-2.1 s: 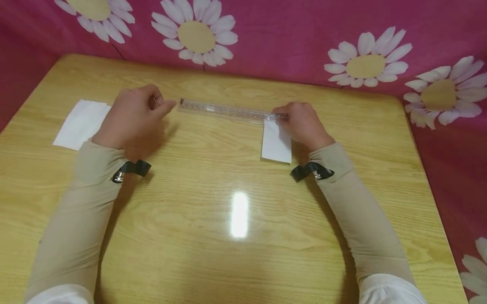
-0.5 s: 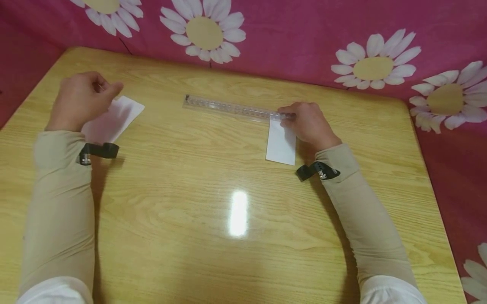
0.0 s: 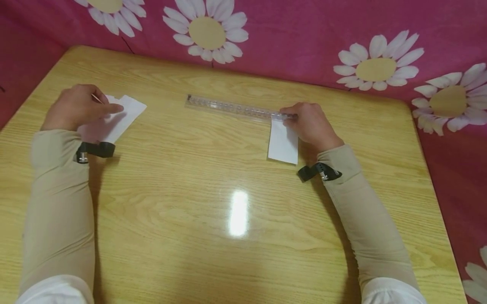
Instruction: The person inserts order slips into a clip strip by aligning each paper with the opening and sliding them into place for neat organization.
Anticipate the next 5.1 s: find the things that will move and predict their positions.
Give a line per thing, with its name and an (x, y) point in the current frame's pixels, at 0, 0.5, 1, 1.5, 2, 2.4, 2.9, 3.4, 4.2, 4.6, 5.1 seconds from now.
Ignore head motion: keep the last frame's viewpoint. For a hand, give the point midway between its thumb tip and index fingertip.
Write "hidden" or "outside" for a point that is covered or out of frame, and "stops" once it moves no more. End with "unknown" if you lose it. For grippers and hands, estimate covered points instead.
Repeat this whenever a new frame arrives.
white paper order slip: (119, 119) (119, 119) (120, 118) (120, 117) (116, 117) (117, 114) (121, 115) (123, 109) (137, 105) (142, 105) (149, 105)
left hand: (123, 111) (120, 116) (121, 116) (122, 116) (121, 112) (119, 108) (121, 103) (122, 99) (137, 96) (142, 96) (149, 97)

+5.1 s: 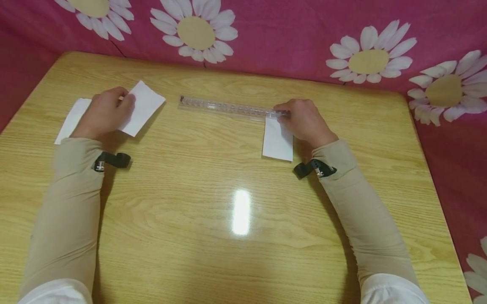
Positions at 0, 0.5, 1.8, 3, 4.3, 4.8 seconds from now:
white paper order slip: (139, 108) (144, 109) (152, 109) (158, 110) (164, 114) (166, 115)
left hand: (140, 100) (144, 101) (152, 101) (158, 102) (163, 106) (169, 107)

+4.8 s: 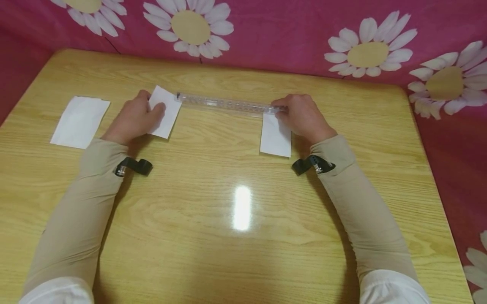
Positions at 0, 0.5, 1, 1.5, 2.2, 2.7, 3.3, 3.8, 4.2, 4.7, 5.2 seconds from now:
white paper order slip: (162, 112) (165, 114) (168, 114) (170, 115) (175, 115) (177, 116) (180, 116) (183, 116) (186, 116) (189, 117) (191, 117)
left hand: (165, 105) (169, 108) (171, 108) (173, 110) (178, 112) (181, 113) (184, 114) (187, 116) (189, 118) (192, 117) (194, 114)

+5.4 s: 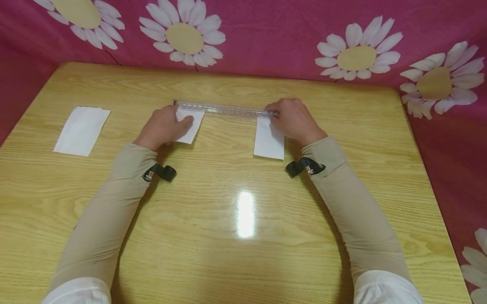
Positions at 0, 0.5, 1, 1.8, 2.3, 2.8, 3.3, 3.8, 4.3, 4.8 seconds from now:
white paper order slip: (188, 122) (190, 123) (191, 123) (193, 124) (194, 124) (197, 124) (198, 125) (199, 124) stops
left hand: (192, 121) (193, 117) (194, 117) (195, 119) (198, 122) (199, 120) (200, 121) (201, 122) (203, 125) (205, 124)

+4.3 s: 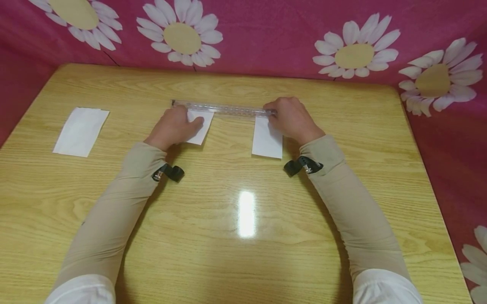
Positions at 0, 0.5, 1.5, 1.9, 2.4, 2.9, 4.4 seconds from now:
white paper order slip: (199, 124) (201, 124) (203, 124) (204, 124) (206, 125) (208, 125) (213, 126)
left hand: (201, 124) (203, 124) (206, 124) (207, 124) (209, 124) (210, 124) (215, 124)

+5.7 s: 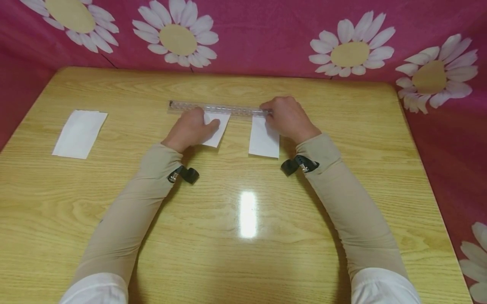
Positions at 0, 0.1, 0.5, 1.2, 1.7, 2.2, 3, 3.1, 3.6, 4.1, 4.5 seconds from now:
white paper order slip: (214, 127) (214, 127) (215, 127) (217, 127) (219, 128) (220, 128) (222, 128) (222, 128) (225, 128) stops
left hand: (216, 126) (216, 126) (217, 126) (219, 124) (221, 124) (222, 126) (224, 126) (224, 126) (227, 127) stops

